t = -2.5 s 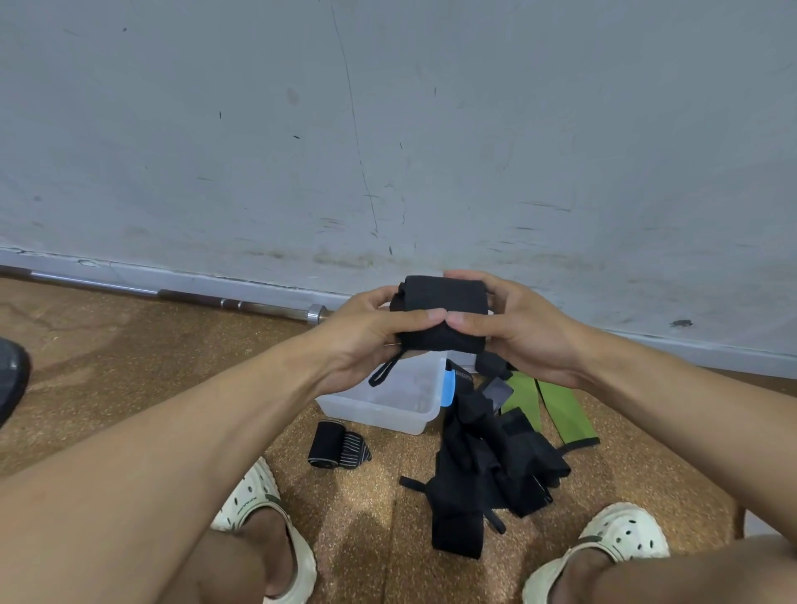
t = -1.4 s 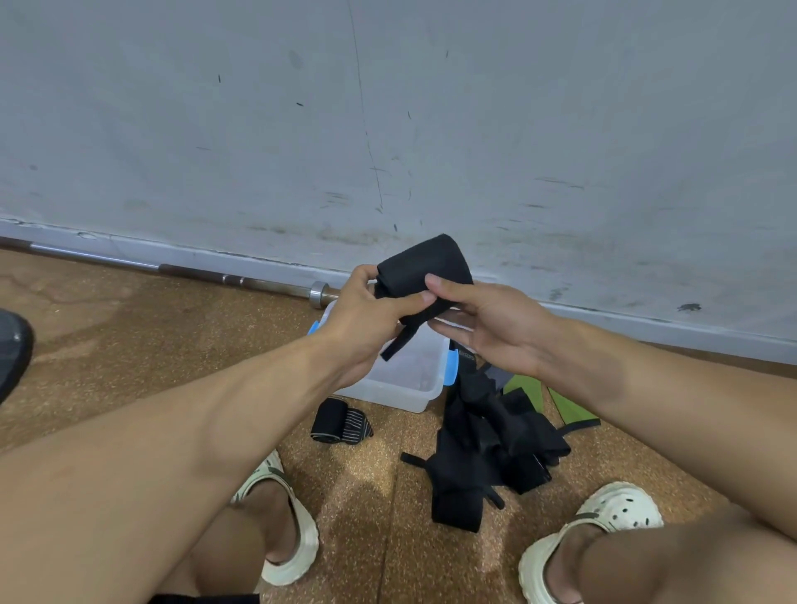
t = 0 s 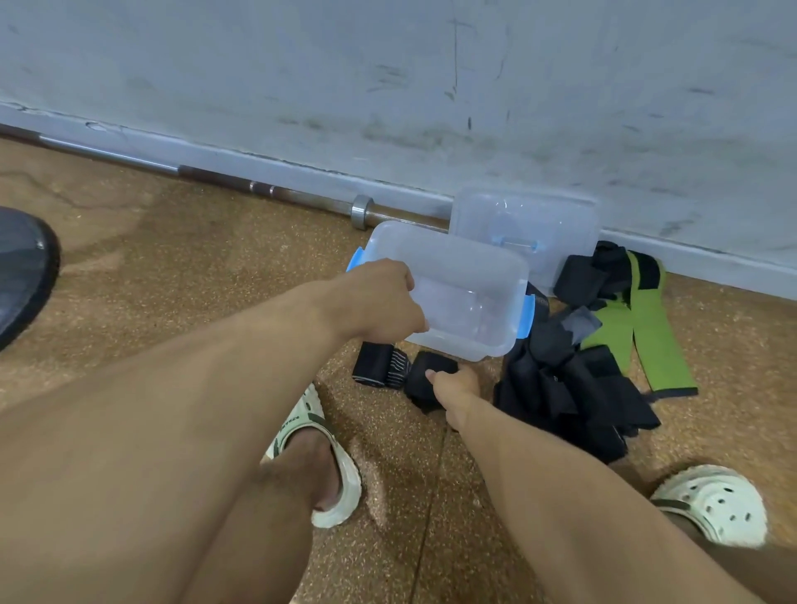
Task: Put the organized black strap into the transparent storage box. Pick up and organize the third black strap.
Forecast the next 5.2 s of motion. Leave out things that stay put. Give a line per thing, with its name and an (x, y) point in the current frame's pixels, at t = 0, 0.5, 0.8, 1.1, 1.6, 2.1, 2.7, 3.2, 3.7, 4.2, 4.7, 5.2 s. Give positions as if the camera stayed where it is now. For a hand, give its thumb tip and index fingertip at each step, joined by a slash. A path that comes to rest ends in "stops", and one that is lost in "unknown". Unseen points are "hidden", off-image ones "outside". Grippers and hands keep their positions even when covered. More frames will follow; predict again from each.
black wrap strap: (428, 380) (395, 373) (397, 373) (403, 379) stops
black INCYO wrap strap: (598, 389) (598, 389) (598, 389) (598, 389) (590, 365) (738, 309) (613, 306) (626, 294) (624, 327) (659, 354) (580, 301) (601, 248)
left hand: (427, 315)/(414, 277) (425, 325)/(410, 285) (404, 310)/(413, 287) (470, 308)/(478, 281) (542, 344)/(553, 316) (776, 365)/(706, 297) (696, 246)/(662, 256) (748, 295)/(625, 242) (562, 338)/(593, 355) (702, 355)/(650, 366) (628, 231)/(651, 262) (584, 159)/(578, 168)
right hand: (428, 371)/(454, 368) (401, 365)/(413, 362) (403, 363)/(415, 364) (467, 372)/(460, 373) (623, 358)/(618, 360) outside (753, 258)/(743, 231) (716, 269)/(787, 226) (781, 286)/(795, 274) (772, 264)/(749, 266) (663, 303)/(685, 279) (692, 257)/(723, 258)

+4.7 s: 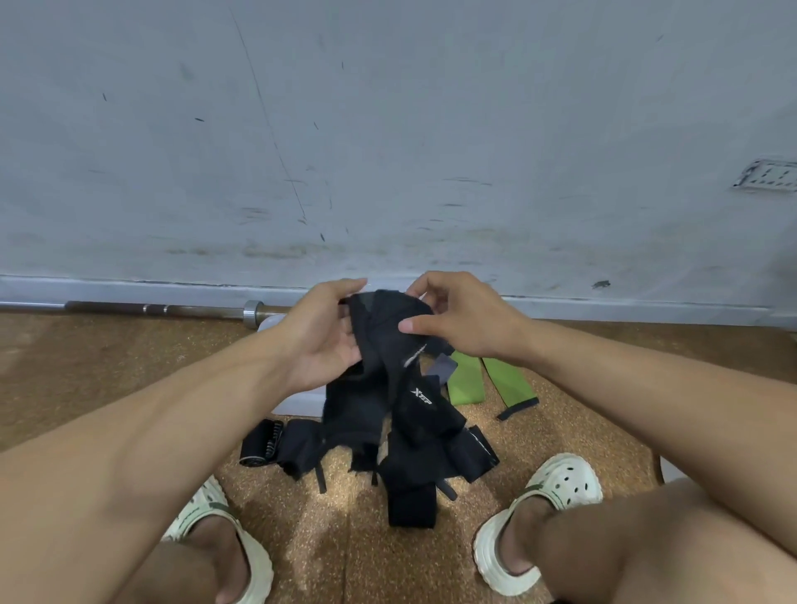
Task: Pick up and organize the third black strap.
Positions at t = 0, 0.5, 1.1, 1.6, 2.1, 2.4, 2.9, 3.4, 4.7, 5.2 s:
black INCYO wrap strap: (377, 339) (369, 303) (373, 318) (374, 314) (370, 328) (363, 332) (401, 320) (405, 344) (393, 305) (381, 326)
left hand: (369, 291)/(393, 306) (339, 258)/(344, 262) (359, 266)/(385, 271) (370, 270)/(382, 256) (373, 266)/(369, 239) (365, 262)/(377, 250) (409, 379)/(417, 361) (389, 362)/(400, 365) (420, 339)/(387, 286) (384, 300)/(388, 298)
right hand: (398, 326)/(407, 311) (390, 298)/(393, 296) (388, 290)/(385, 285) (387, 290)/(396, 279) (396, 361)/(393, 347) (407, 325)/(394, 296) (432, 209)/(432, 180) (533, 231)/(546, 218) (397, 279)/(396, 273) (386, 304)/(400, 275)

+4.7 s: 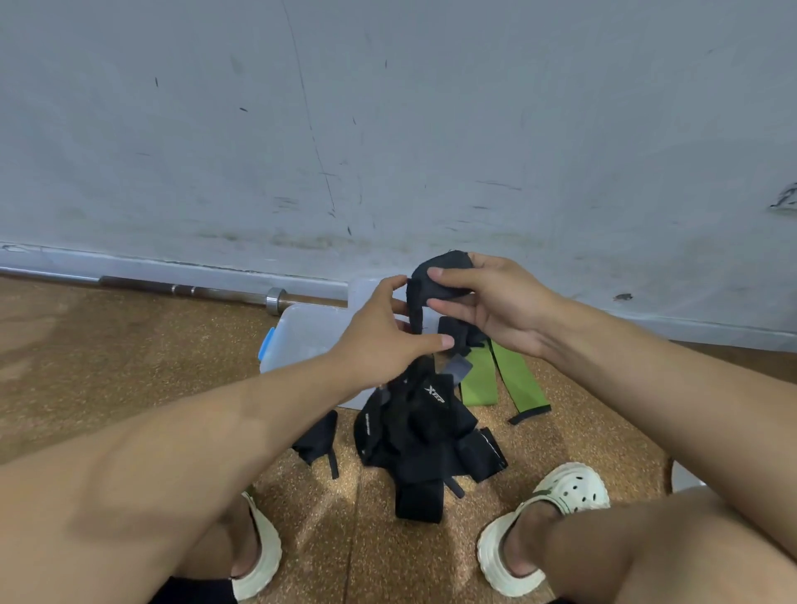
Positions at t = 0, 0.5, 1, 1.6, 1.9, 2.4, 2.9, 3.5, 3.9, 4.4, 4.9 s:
black INCYO wrap strap: (430, 299) (417, 319) (429, 323) (424, 329) (414, 330) (422, 333) (405, 332) (419, 326) (408, 324) (421, 324) (413, 323)
left hand: (449, 335)/(418, 282) (416, 295)/(420, 293) (425, 268)/(449, 291) (428, 291)/(431, 292) (419, 300)/(417, 291) (418, 280)/(435, 301) (406, 289)/(412, 303) (412, 275)/(429, 299) (407, 276)/(411, 278) (418, 288)/(421, 290) (409, 297)/(411, 278)
right hand: (430, 275)/(430, 270) (419, 298)/(433, 272) (414, 296)/(446, 290) (438, 295)/(420, 281) (425, 292)/(418, 277) (429, 300)/(424, 283) (425, 307)/(418, 285) (421, 303)/(420, 279) (423, 296)/(417, 269) (429, 296)/(427, 275) (428, 300)/(421, 268)

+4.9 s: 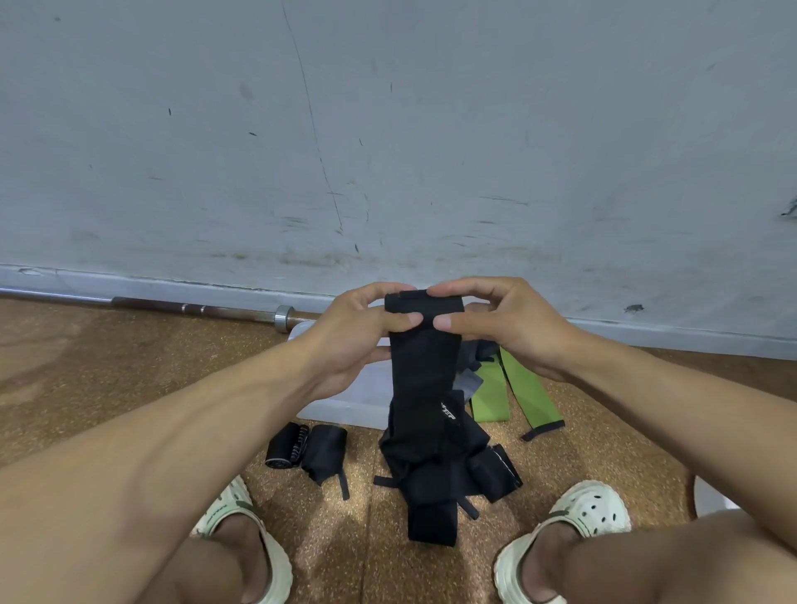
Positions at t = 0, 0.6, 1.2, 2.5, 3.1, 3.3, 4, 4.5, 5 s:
black INCYO wrap strap: (425, 342) (435, 345) (429, 337) (430, 336) (415, 333) (407, 331) (426, 330) (419, 333) (426, 327)
left hand: (420, 317)/(421, 297) (426, 289)/(444, 309) (424, 319)/(426, 295) (434, 292)/(449, 304) (415, 318)/(409, 281) (406, 319)/(405, 273) (420, 283)/(439, 301) (423, 314)/(414, 278) (417, 279)/(441, 299)
right hand: (439, 319)/(432, 288) (441, 315)/(439, 294) (442, 316)/(431, 299) (442, 318)/(434, 279) (430, 309)/(415, 289) (426, 303)/(411, 291) (443, 321)/(438, 289) (435, 306)/(420, 302) (444, 322)/(440, 277)

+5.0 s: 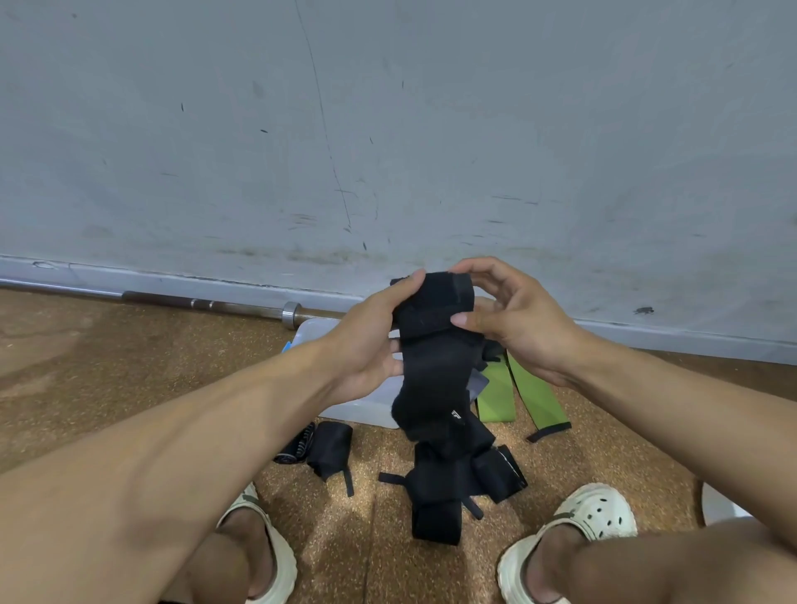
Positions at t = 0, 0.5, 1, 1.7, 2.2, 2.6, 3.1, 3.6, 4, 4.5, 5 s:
black INCYO wrap strap: (435, 326) (433, 328) (435, 325) (438, 319) (438, 320) (446, 311) (444, 314) (434, 325) (432, 345) (418, 346) (404, 321)
left hand: (427, 277)/(451, 298) (427, 314)/(428, 282) (433, 322)/(429, 286) (442, 303)/(427, 286) (430, 341)/(422, 287) (434, 293)/(440, 302) (434, 312)/(433, 299) (411, 275)/(409, 305) (403, 303)/(413, 327) (392, 301)/(401, 327) (360, 295)/(393, 320)
right hand: (453, 322)/(450, 276) (453, 304)/(431, 296) (446, 335)/(438, 269) (449, 306)/(442, 282) (445, 297)/(426, 309) (452, 318)/(440, 282) (448, 303)/(426, 297) (413, 361)/(416, 299) (409, 372)/(417, 320) (388, 385)/(407, 321) (390, 344)/(397, 320)

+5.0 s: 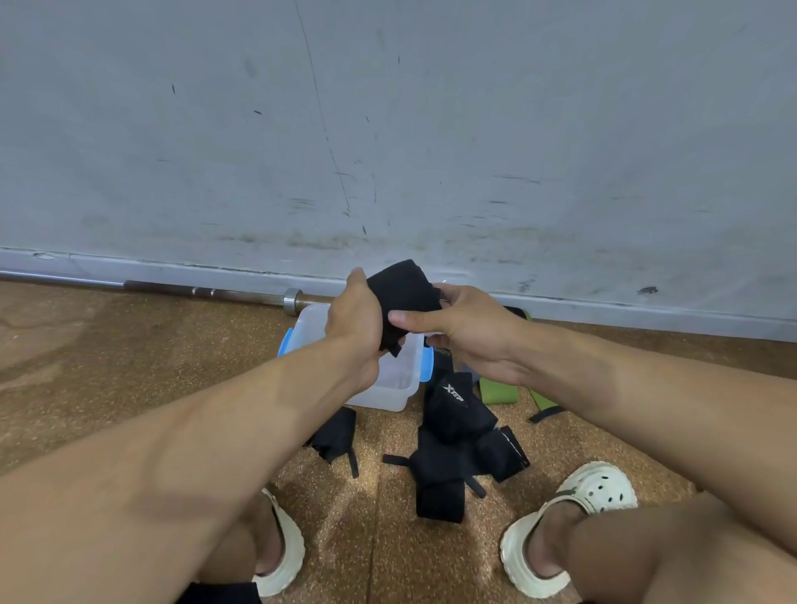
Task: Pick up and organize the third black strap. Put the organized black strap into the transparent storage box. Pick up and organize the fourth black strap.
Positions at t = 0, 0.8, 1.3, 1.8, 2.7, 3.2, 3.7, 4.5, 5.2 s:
black INCYO wrap strap: (402, 300) (375, 337) (370, 430) stops
black Xtep wrap strap: (457, 406) (457, 406) (457, 406) (457, 406) (457, 406) (457, 406) (457, 400) (488, 380) (433, 339)
left hand: (359, 277)/(393, 302) (344, 332)/(358, 338) unknown
right hand: (390, 325)/(396, 302) (364, 342)/(369, 339) (360, 439)/(382, 421) (366, 436)/(395, 426) (371, 430)/(389, 417) (404, 424)/(412, 415) (441, 421)/(460, 400) (515, 352)/(506, 339) (452, 395)/(435, 377)

